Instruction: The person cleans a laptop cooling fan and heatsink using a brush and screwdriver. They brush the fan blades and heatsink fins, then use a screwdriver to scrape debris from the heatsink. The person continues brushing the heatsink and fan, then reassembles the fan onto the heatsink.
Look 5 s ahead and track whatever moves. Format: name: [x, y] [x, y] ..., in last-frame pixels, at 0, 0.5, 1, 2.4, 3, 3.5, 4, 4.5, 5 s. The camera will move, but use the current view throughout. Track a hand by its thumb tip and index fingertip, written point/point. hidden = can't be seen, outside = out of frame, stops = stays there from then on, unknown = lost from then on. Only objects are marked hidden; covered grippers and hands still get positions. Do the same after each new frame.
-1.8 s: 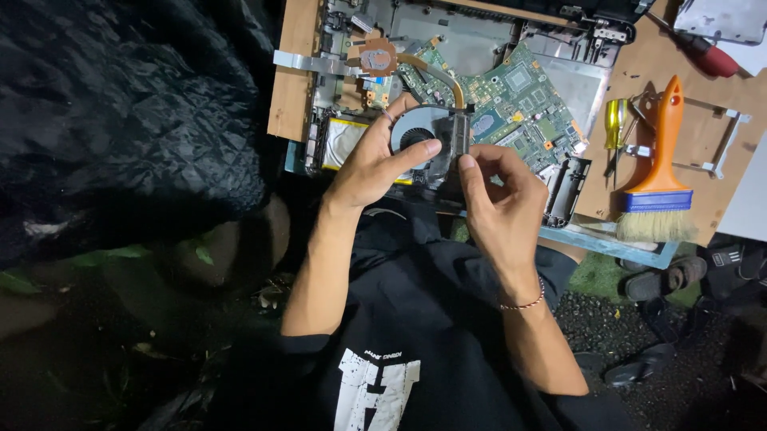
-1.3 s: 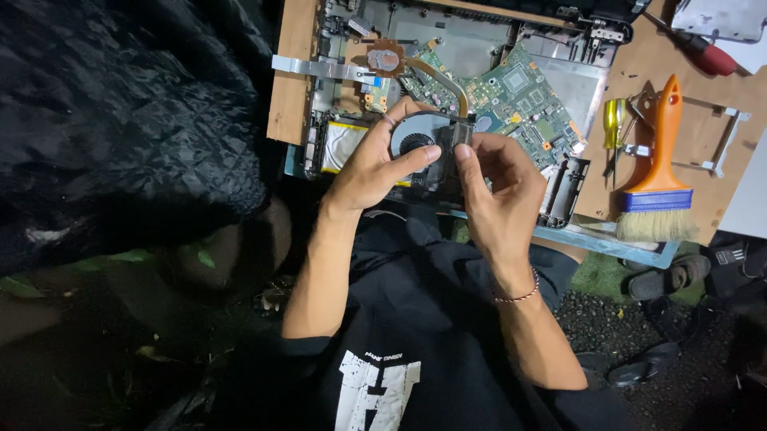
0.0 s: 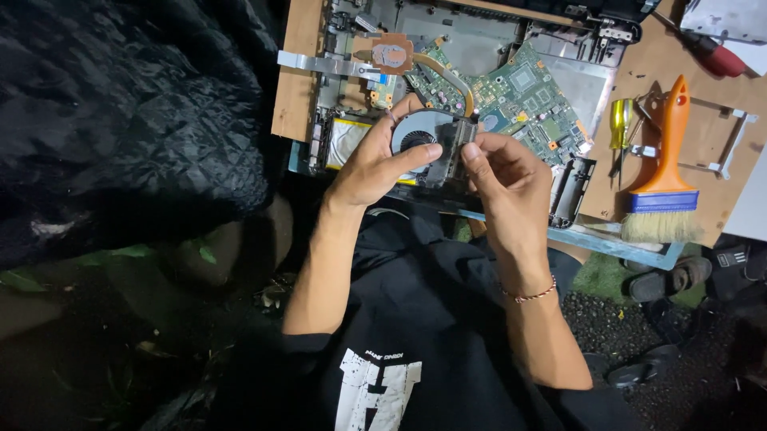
grey laptop cooling fan: [423, 144] [425, 143] [427, 140] [425, 139] [426, 142] [426, 140] [419, 143] [405, 146] [403, 147]
copper heatsink with heat pipe and fins: [463, 89] [463, 88] [465, 88] [466, 89] [464, 89] [464, 86] [456, 89] [441, 92] [438, 94]
left hand: [439, 155]/[437, 120] [441, 152]/[437, 121] [443, 153]/[440, 121] [444, 152]/[441, 111] [446, 153]/[441, 119] [448, 150]/[442, 117] [436, 151]/[430, 119] [425, 151]/[419, 107] [423, 151]/[420, 107]
right hand: [467, 144]/[464, 146] [467, 144]/[473, 141] [472, 144]/[476, 139] [471, 145]/[475, 138] [473, 145]/[475, 136] [475, 144]/[478, 136] [469, 147]/[470, 135] [456, 150]/[459, 138] [452, 153]/[455, 144]

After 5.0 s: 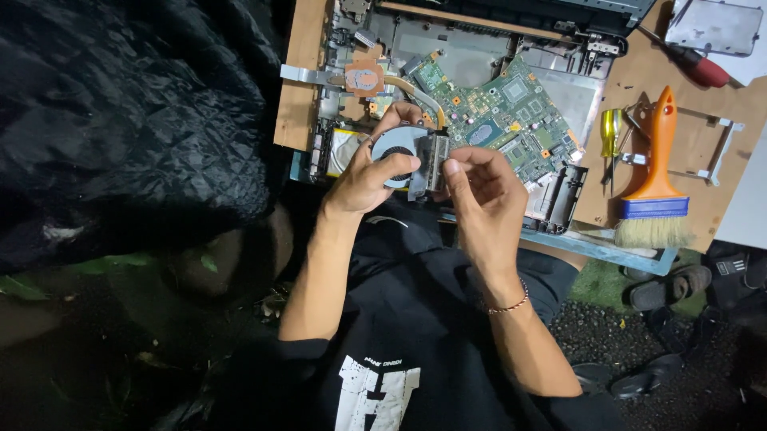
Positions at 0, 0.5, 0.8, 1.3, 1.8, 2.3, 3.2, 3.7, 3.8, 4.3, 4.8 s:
grey laptop cooling fan: [400, 156] [404, 154] [407, 153] [410, 153] [405, 146] [398, 132] [388, 102] [395, 102] [396, 102] [391, 107] [391, 107]
copper heatsink with heat pipe and fins: [434, 105] [442, 104] [449, 99] [493, 87] [548, 94] [552, 99] [539, 92] [534, 100] [528, 103] [483, 146] [478, 151]
left hand: [420, 160]/[417, 118] [423, 156]/[420, 116] [422, 156]/[419, 115] [431, 166]/[426, 126] [432, 151]/[426, 114] [419, 117]/[416, 98] [394, 103]/[399, 62] [393, 98]/[405, 70] [399, 97]/[408, 68] [491, 156]/[497, 132] [473, 146]/[470, 143]
right hand: [448, 161]/[451, 153] [455, 161]/[454, 153] [461, 158]/[458, 149] [487, 146]/[482, 136] [536, 155]/[533, 148] [535, 158]/[531, 152] [525, 156]/[526, 145] [525, 157]/[523, 144] [522, 158]/[521, 145] [498, 175]/[495, 165] [581, 157]/[504, 162]

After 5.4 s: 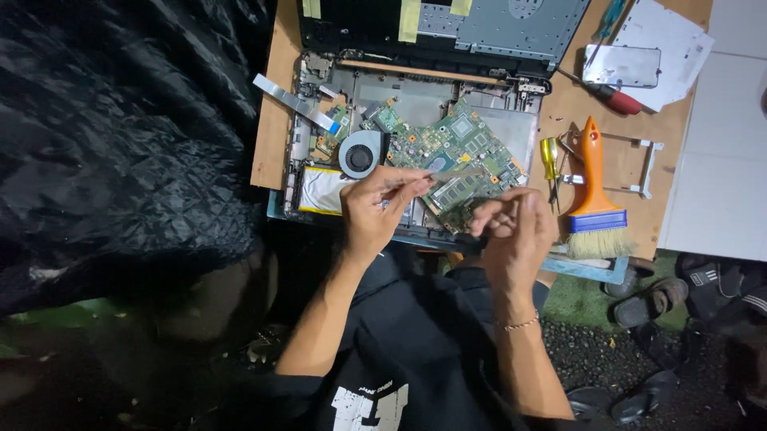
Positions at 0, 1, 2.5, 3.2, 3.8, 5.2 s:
copper heatsink with heat pipe and fins: [431, 177] [438, 184] [436, 191] [435, 194] [436, 190] [437, 185]
yellow-handled screwdriver: [550, 166] [605, 162] [463, 214] [465, 219] hidden hidden
left hand: [427, 179]/[424, 174] [436, 188]/[431, 186] [432, 190]/[435, 188] [435, 205]/[432, 188] [429, 189]/[430, 185] [429, 190]/[432, 187]
right hand: [533, 196]/[505, 194] [590, 164]/[596, 166] [471, 217]/[458, 185] [474, 214]/[452, 194] [526, 203]/[515, 174] [474, 214]/[466, 180]

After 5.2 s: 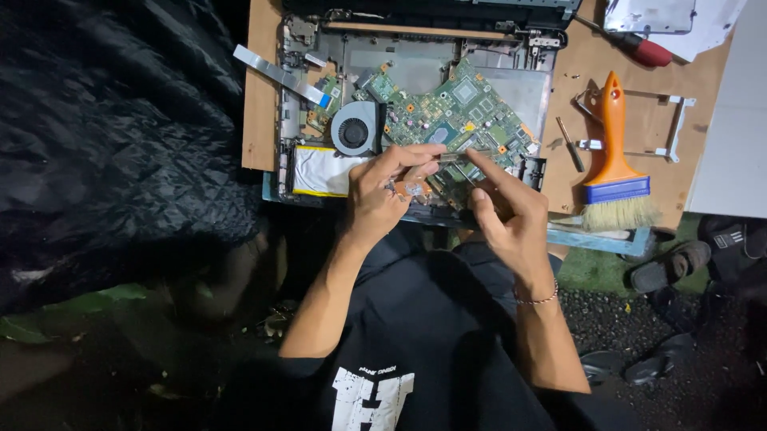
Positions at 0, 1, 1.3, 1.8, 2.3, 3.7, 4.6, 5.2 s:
right hand: [481, 192]/[473, 153] [534, 185]/[526, 150] [585, 196]/[578, 154] [591, 196]/[586, 159] [577, 173]/[584, 182] [510, 178]/[501, 150] [571, 182]/[564, 148] [579, 174]/[585, 139]

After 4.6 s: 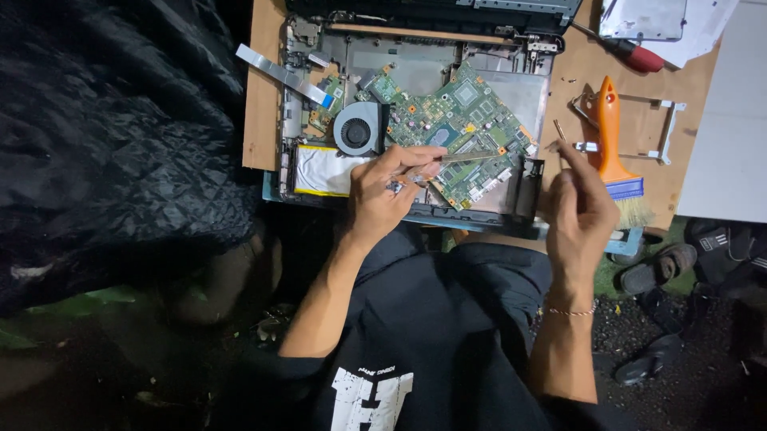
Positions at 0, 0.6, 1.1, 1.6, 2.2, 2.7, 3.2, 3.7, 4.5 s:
left hand: [430, 166]/[432, 162] [421, 168]/[432, 162] [425, 171]/[432, 164] [426, 170]/[431, 161] [423, 181]/[420, 167] [428, 167]/[431, 162] [435, 167]/[435, 159] [434, 167]/[434, 161] [438, 175]/[435, 161]
right hand: [566, 181]/[559, 148] [574, 174]/[579, 139] [574, 167]/[569, 158] [554, 152]/[552, 169] [586, 164]/[579, 150] [493, 182]/[484, 146] [477, 179]/[485, 160] [482, 175]/[492, 161] [591, 144]/[601, 134]

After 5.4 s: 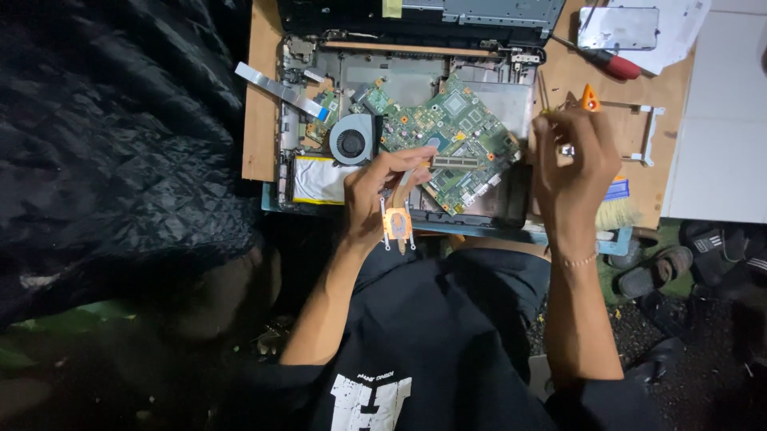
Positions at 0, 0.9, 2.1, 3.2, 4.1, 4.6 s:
orange-handled paintbrush: [614, 186] [614, 186] [624, 172] [505, 203] [565, 203] [514, 212]
left hand: [424, 172]/[421, 163] [414, 195]/[434, 169] [427, 183]/[421, 173] [423, 172]/[423, 176] [424, 179]/[412, 177] [426, 174]/[418, 182]
right hand: [536, 114]/[539, 117] [492, 155]/[487, 156] [625, 169]/[653, 163] [489, 194]/[511, 194] [569, 203]/[578, 193] [482, 230]/[497, 203]

